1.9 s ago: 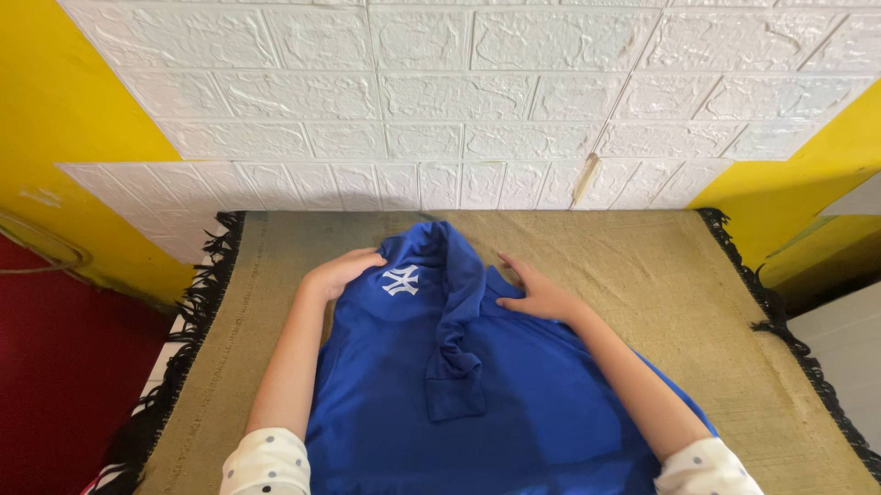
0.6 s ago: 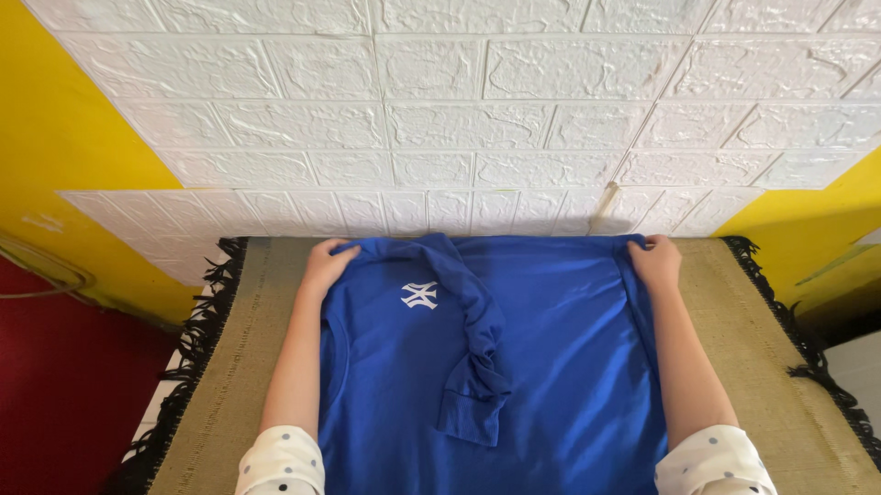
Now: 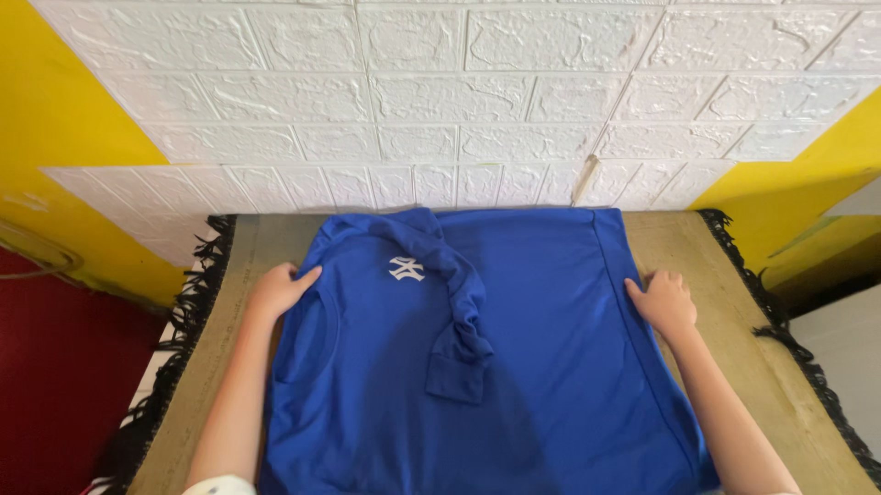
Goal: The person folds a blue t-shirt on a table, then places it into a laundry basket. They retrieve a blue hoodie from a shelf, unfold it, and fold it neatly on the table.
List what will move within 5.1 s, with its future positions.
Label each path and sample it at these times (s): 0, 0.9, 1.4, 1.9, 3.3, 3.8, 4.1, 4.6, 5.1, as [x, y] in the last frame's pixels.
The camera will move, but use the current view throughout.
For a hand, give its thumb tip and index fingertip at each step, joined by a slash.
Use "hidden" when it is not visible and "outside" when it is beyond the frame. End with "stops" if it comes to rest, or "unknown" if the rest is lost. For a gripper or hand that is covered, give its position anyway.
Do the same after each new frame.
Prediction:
left hand: [317, 270]/[296, 277] [297, 363]/[268, 357] [280, 409]/[251, 405] [276, 446]/[267, 460] [285, 343]/[273, 347] [279, 339]/[266, 343] [289, 302]/[276, 301] [300, 271]/[289, 272] [324, 237]/[310, 232]
right hand: [626, 282]/[650, 276] [661, 353]/[678, 355] [691, 392]/[713, 406] [715, 435]/[744, 446] [663, 341]/[681, 343] [677, 336]/[689, 339] [657, 299]/[669, 301] [639, 264]/[649, 267] [604, 223]/[615, 220]

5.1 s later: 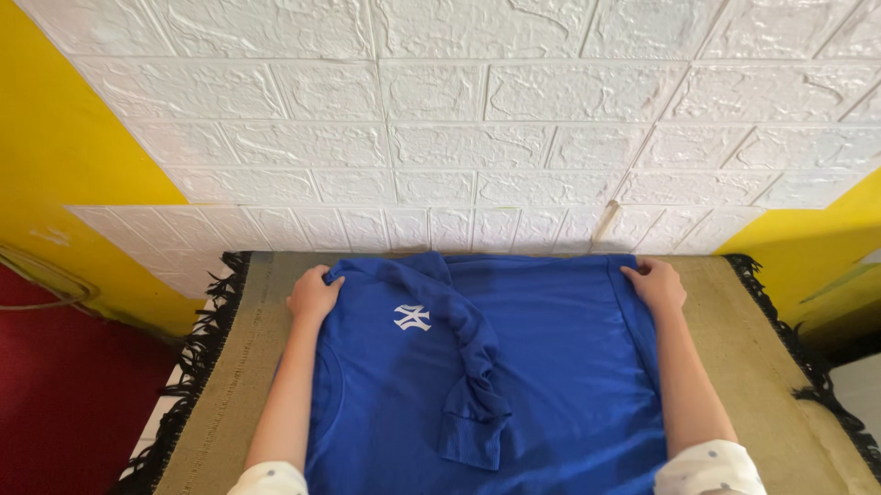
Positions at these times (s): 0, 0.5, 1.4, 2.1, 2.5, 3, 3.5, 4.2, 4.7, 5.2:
left hand: [340, 278]/[327, 272] [346, 278]/[337, 253] [376, 321]/[364, 293] outside/[332, 458] outside/[438, 476] outside/[468, 460] [569, 490]/[571, 436] [558, 422]/[557, 375] [449, 354]/[428, 320] [436, 321]/[434, 291]
right hand: [628, 270]/[639, 266] [532, 290]/[552, 290] [506, 318]/[515, 278] outside outside outside/[712, 480] [594, 471]/[594, 426] [566, 415]/[563, 371] [631, 357]/[636, 320] [645, 324]/[647, 295]

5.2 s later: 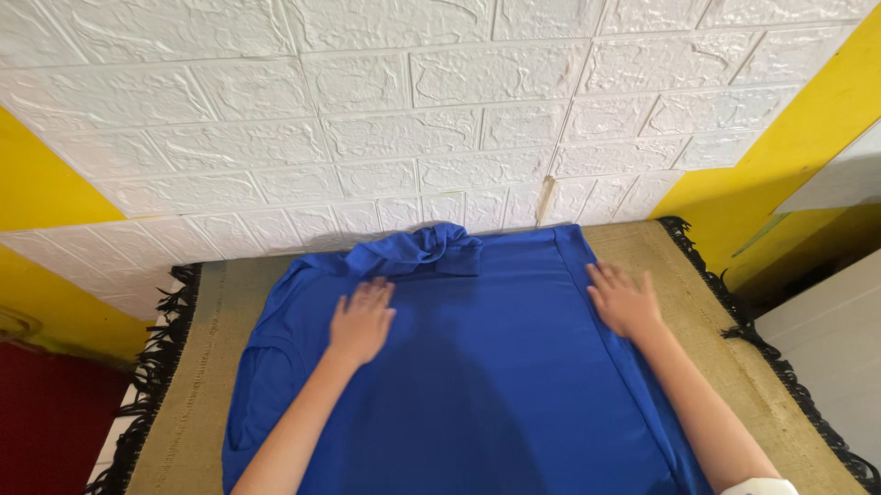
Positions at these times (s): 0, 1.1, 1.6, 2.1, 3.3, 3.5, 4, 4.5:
left hand: [392, 313]/[388, 285] [468, 300]/[458, 274] [315, 299]/[298, 282] [304, 322]/[298, 294] [368, 416]/[354, 377] [291, 438]/[268, 403] [355, 489]/[336, 448] outside
right hand: [587, 291]/[587, 263] [499, 285]/[496, 258] [475, 277]/[479, 265] [423, 291]/[430, 267] [394, 397]/[388, 359] [458, 370]/[458, 334] [389, 494]/[380, 446] [661, 448]/[702, 418]

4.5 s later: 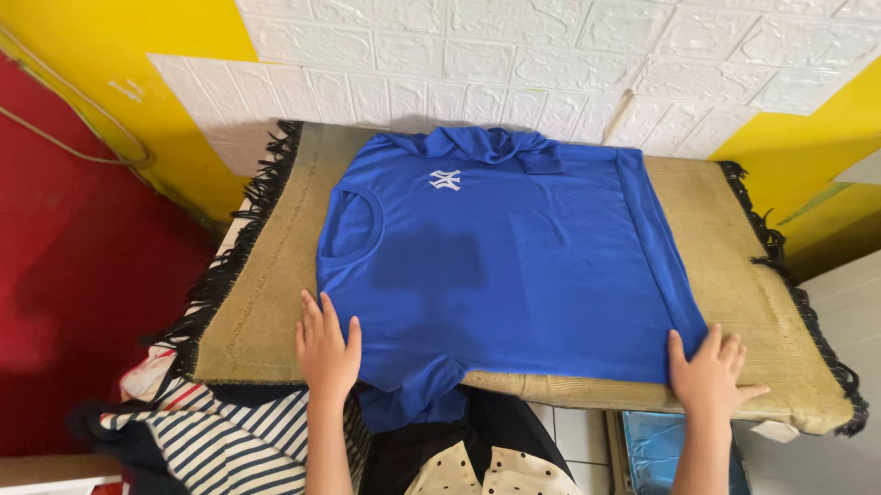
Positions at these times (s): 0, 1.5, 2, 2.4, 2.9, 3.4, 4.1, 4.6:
blue long-sleeved shirt: [498, 258] [501, 294] [515, 282] [499, 273] [511, 228] [505, 243] [487, 229] [497, 223]
left hand: [353, 319]/[322, 293] [337, 338]/[350, 340] [310, 278]/[327, 262] [366, 287]/[347, 276] [374, 137]/[355, 131] [405, 177]/[403, 183] [453, 120]/[443, 109] [385, 200]/[373, 185]
right hand: [666, 335]/[706, 319] [695, 349]/[676, 349] [740, 308]/[722, 285] [655, 292]/[651, 289] [687, 194]/[683, 191] [655, 196]/[652, 199] [612, 163]/[604, 160] [645, 227]/[644, 233]

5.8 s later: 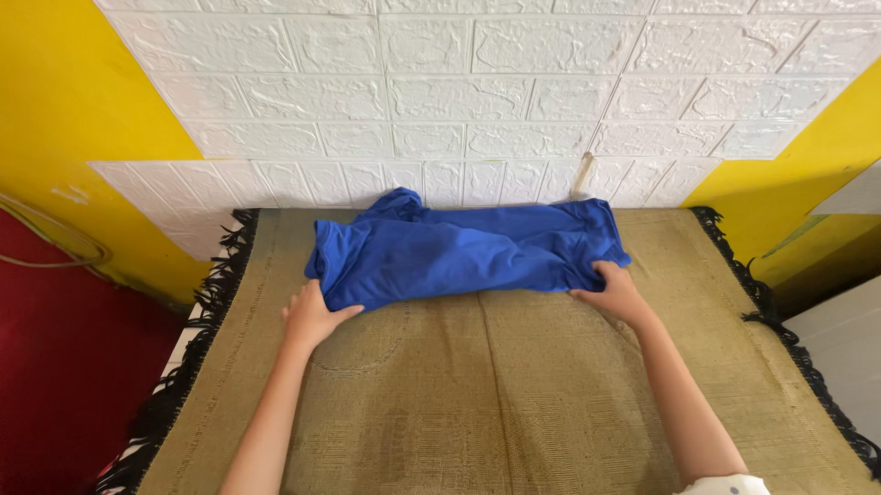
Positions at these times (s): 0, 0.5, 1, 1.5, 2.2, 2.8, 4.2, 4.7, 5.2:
blue long-sleeved shirt: [468, 256] [478, 267] [482, 293] [484, 303] [487, 308] [498, 328] [486, 341] [481, 331] [491, 342]
left hand: [356, 306]/[319, 288] [317, 277]/[325, 269] [382, 394]/[361, 370] [339, 378]/[327, 369] [368, 376]/[367, 384] [353, 491]/[346, 464] [317, 492]/[326, 478] [282, 465]/[267, 464] [285, 408]/[275, 412]
right hand: [577, 287]/[594, 264] [624, 261]/[615, 257] [645, 346]/[635, 341] [677, 340]/[663, 333] [689, 376]/[687, 363] [743, 411]/[747, 406] [710, 423]/[719, 412] [701, 399]/[719, 401] [721, 406]/[736, 419]

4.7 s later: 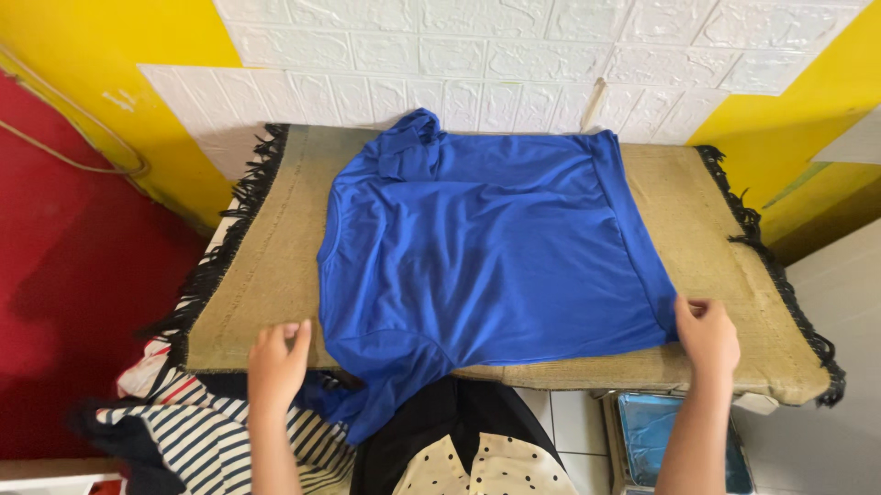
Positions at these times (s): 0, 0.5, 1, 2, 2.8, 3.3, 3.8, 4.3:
blue long-sleeved shirt: [485, 250] [494, 248] [495, 255] [491, 245] [487, 231] [481, 229] [491, 241] [468, 236]
left hand: [308, 323]/[294, 327] [309, 285]/[300, 290] [334, 197]/[322, 193] [362, 138]/[356, 122] [365, 151]/[369, 135] [324, 189]/[317, 178] [319, 253]/[306, 257] [308, 249]/[295, 250]
right hand: [680, 300]/[696, 304] [697, 310]/[710, 323] [638, 220]/[649, 214] [578, 141]/[587, 128] [488, 141]/[484, 136] [447, 164]/[441, 156] [340, 187]/[334, 184] [351, 212]/[326, 184]

